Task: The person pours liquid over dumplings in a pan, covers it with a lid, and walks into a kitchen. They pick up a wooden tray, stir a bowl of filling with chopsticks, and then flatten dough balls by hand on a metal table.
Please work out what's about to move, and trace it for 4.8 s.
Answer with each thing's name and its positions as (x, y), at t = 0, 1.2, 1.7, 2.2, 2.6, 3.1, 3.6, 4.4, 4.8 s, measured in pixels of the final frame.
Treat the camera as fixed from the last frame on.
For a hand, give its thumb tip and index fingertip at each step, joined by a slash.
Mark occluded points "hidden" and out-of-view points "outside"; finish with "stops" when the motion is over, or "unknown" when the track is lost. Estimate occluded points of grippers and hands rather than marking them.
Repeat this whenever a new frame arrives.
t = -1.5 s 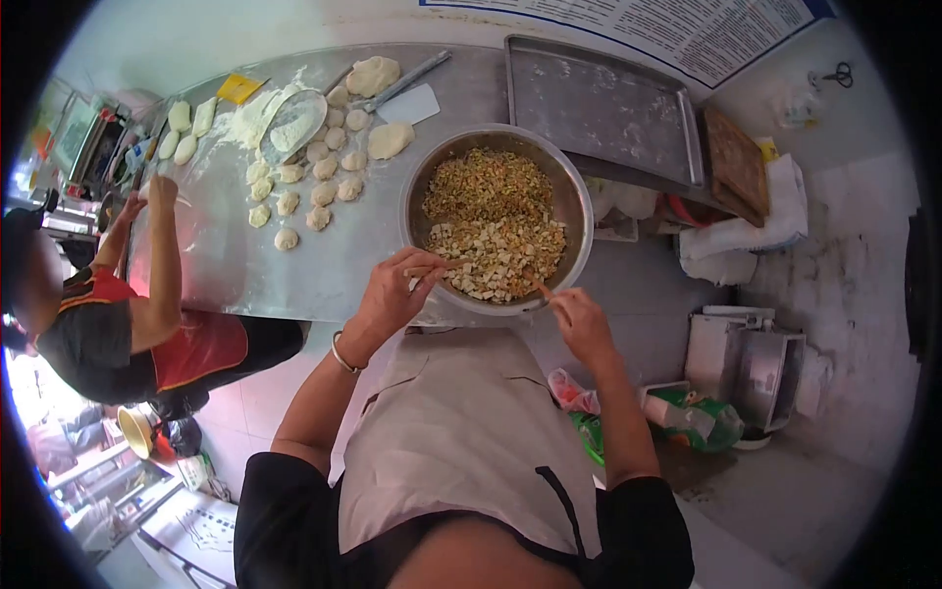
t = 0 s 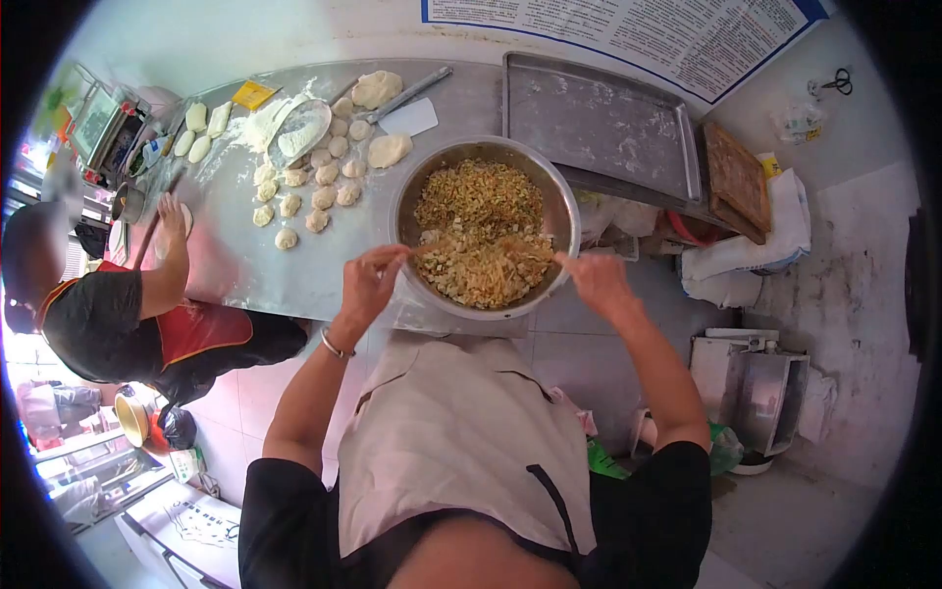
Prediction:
pair of wooden chopsticks: (417, 252) (409, 254) (416, 249) (434, 252) (419, 238) (432, 225) (420, 216) (416, 213) (461, 252)
spoon with orange wooden handle: (549, 255) (520, 282) (545, 278) (527, 261) (494, 259) (529, 239) (543, 231) (517, 222) (516, 253)
left hand: (403, 258)/(406, 255) (416, 249)/(416, 253) (420, 242)/(417, 239) (429, 251)/(430, 249) (414, 240)/(416, 234) (429, 225)/(432, 222) (413, 225)/(415, 220) (413, 219)/(414, 215) (450, 263)/(458, 253)
right hand: (577, 266)/(565, 261) (531, 282)/(530, 287) (553, 273)/(564, 271) (548, 264)/(541, 265) (521, 262)/(506, 255) (541, 250)/(537, 245) (565, 249)/(553, 241) (548, 240)/(533, 231) (554, 260)/(530, 253)

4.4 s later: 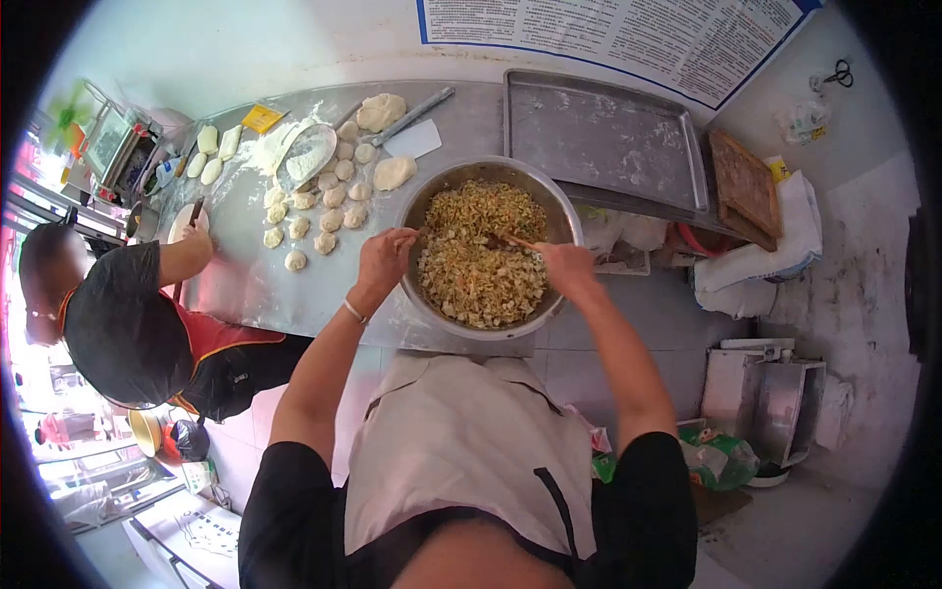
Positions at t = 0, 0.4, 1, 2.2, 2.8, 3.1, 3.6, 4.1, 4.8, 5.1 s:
pair of wooden chopsticks: (417, 236) (461, 273) (444, 263) (423, 209) (462, 153) (472, 155) (475, 144) stops
spoon with orange wooden handle: (518, 241) (517, 273) (501, 260) (555, 260) (559, 261) (547, 256) (546, 248) hidden hidden hidden
left hand: (413, 241)/(414, 237) (450, 284)/(457, 274) (430, 274)/(437, 267) (416, 199)/(414, 198) (466, 136)/(460, 137) (477, 144)/(474, 139) (376, 248)/(367, 231) (289, 320)/(286, 308) (328, 496)/(332, 496) (369, 511)/(377, 510)
right hand: (550, 258)/(535, 250) (555, 278)/(530, 272) (529, 266)/(511, 257) (583, 267)/(572, 258) (586, 266)/(575, 257) (575, 256)/(564, 251) (549, 242)/(542, 221) (357, 280)/(348, 266) (232, 341)/(228, 342) (240, 393)/(237, 396)

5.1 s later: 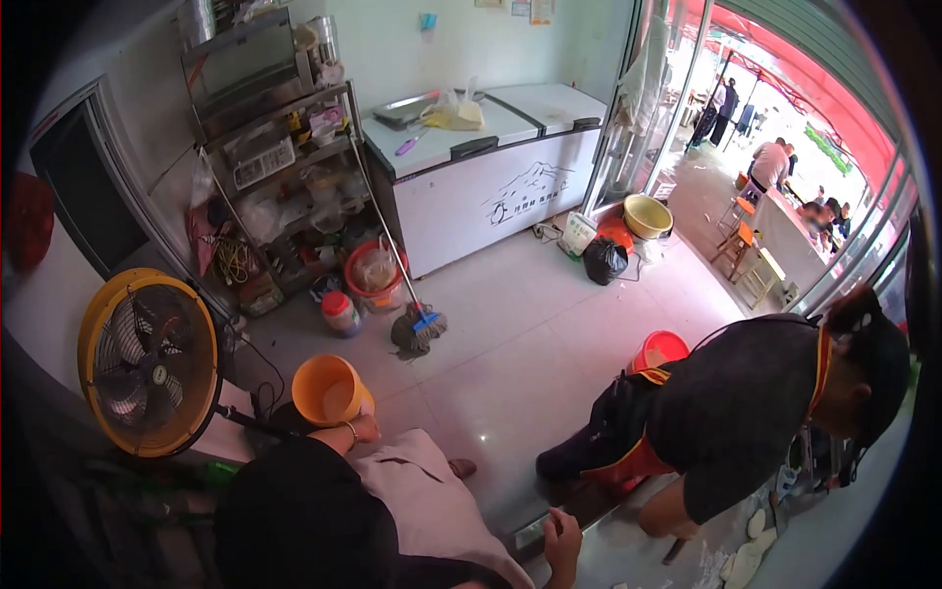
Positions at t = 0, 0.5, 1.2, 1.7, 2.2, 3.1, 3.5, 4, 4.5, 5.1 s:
left hand: (379, 434)/(376, 434) (453, 403)/(453, 403) (530, 481)/(532, 479) (588, 570)/(607, 559) (589, 572)/(612, 564) (592, 572)/(609, 570) outside outside outside outside
right hand: (549, 523)/(554, 511) (567, 495)/(574, 484) (561, 587)/(571, 585) outside outside outside outside outside outside outside

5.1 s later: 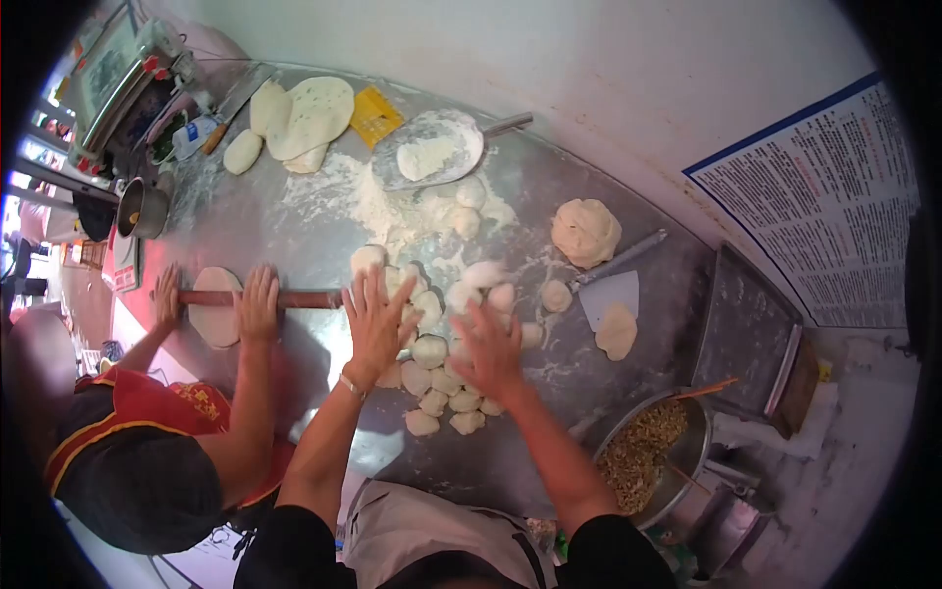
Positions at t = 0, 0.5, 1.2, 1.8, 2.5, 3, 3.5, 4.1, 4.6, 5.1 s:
dough ball: hidden hidden hidden hidden hidden hidden hidden hidden (472, 354) (497, 364)
left hand: (425, 326)/(423, 290) (441, 322)/(437, 281) (436, 399)/(436, 364) (423, 348)/(418, 323) (365, 302)/(343, 274) (407, 334)/(396, 298) (389, 336)/(373, 304) (423, 328)/(421, 293) (370, 451)/(369, 433) (306, 439)/(311, 434)
right hand: (460, 357)/(468, 316) (451, 337)/(470, 291) (444, 408)/(449, 374) (473, 348)/(476, 329) (416, 312)/(408, 294) (473, 338)/(478, 301) (480, 315)/(501, 280) (450, 352)/(474, 313) (471, 375)/(486, 352) (492, 384)/(498, 362)

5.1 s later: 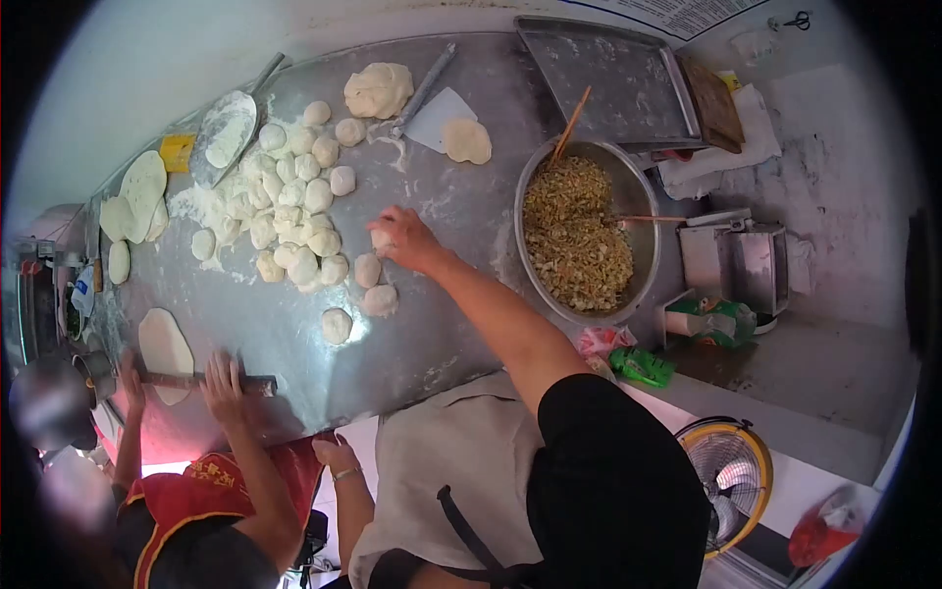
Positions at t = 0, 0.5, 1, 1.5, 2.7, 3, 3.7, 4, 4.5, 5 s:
dough ball: (383, 237) (401, 238) (392, 275) (399, 272) stops
dough ball: (368, 269) (368, 269) (368, 269) (393, 223) (363, 261) stops
dough ball: (341, 180) (341, 180) (341, 180) (341, 180) (404, 208) (394, 212) (392, 235) stops
dough ball: (333, 269) (333, 269) (333, 269) (333, 269) (333, 269) (333, 269) (376, 193) (384, 193) (355, 211) (358, 214)
left hand: (318, 432)/(320, 425) (335, 408)/(324, 423) (319, 421)/(326, 421) (315, 433)/(324, 423) (311, 435)/(323, 426) (313, 433)/(322, 422) (314, 431)/(324, 419) (314, 414)/(321, 409) (317, 435)/(328, 429) (313, 433)/(326, 427)
right hand: (384, 251)/(372, 230) (381, 220)/(383, 189) (370, 282)/(364, 248) (380, 217)/(382, 197) (385, 193)/(393, 180) (372, 187)/(379, 176) (376, 205)/(366, 177) (375, 198)/(373, 173) (340, 213)/(338, 196) (389, 201)/(383, 194)

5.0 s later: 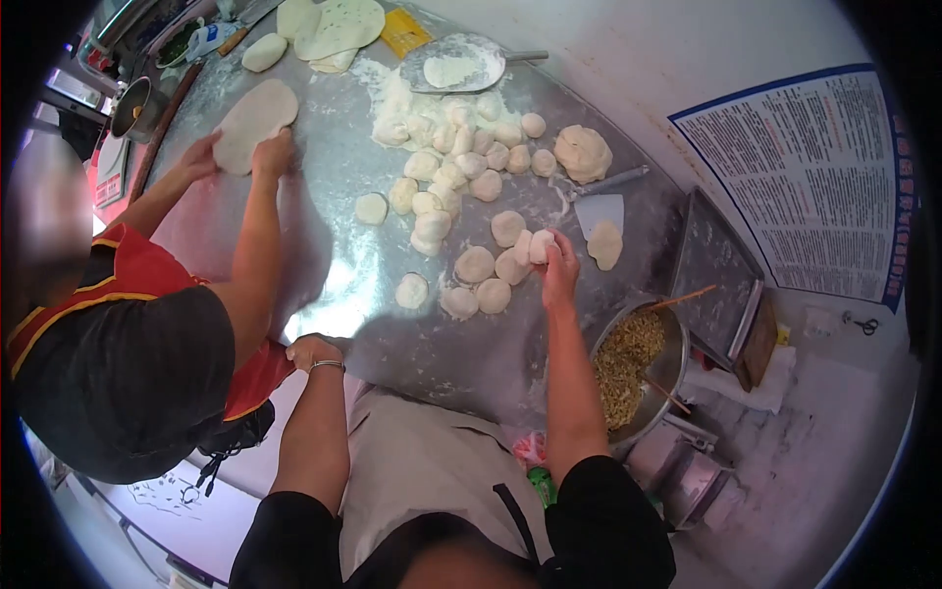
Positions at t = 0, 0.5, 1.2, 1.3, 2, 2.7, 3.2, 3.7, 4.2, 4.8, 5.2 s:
dough ball: (458, 302) (458, 302) (458, 302) (458, 302) (458, 302) (458, 302) (458, 302) (458, 302) (457, 302) (451, 302) (435, 294)
dough ball: (411, 290) (411, 290) (411, 290) (411, 290) (411, 290) (411, 290) (408, 279) (414, 268) (414, 268) (391, 290) (403, 289)
dough ball: (524, 247) (495, 259) (425, 309) (406, 295) (380, 282) (375, 273) hidden hidden hidden hidden hidden
dough ball: (542, 246) (521, 261) (486, 297) (516, 272) (551, 254) (550, 249) hidden hidden hidden hidden hidden
left hand: (294, 350)/(305, 353) (296, 338)/(298, 340) (425, 320)/(421, 292) (413, 305)/(407, 279) (393, 276)/(378, 268) (381, 272)/(375, 262) (388, 303)/(380, 280) (392, 322)/(376, 296) (430, 307)/(403, 282) (406, 291)/(389, 257) (419, 276)/(400, 247)
right hand: (543, 245)/(538, 234) (533, 252)/(511, 241) (500, 292)/(488, 273) (536, 271)/(525, 253) (548, 251)/(557, 236) (554, 238)/(560, 227) (546, 255)/(555, 242) (503, 342)/(508, 330) (475, 319)/(476, 297) (459, 322)/(459, 291) (435, 310)/(439, 281)

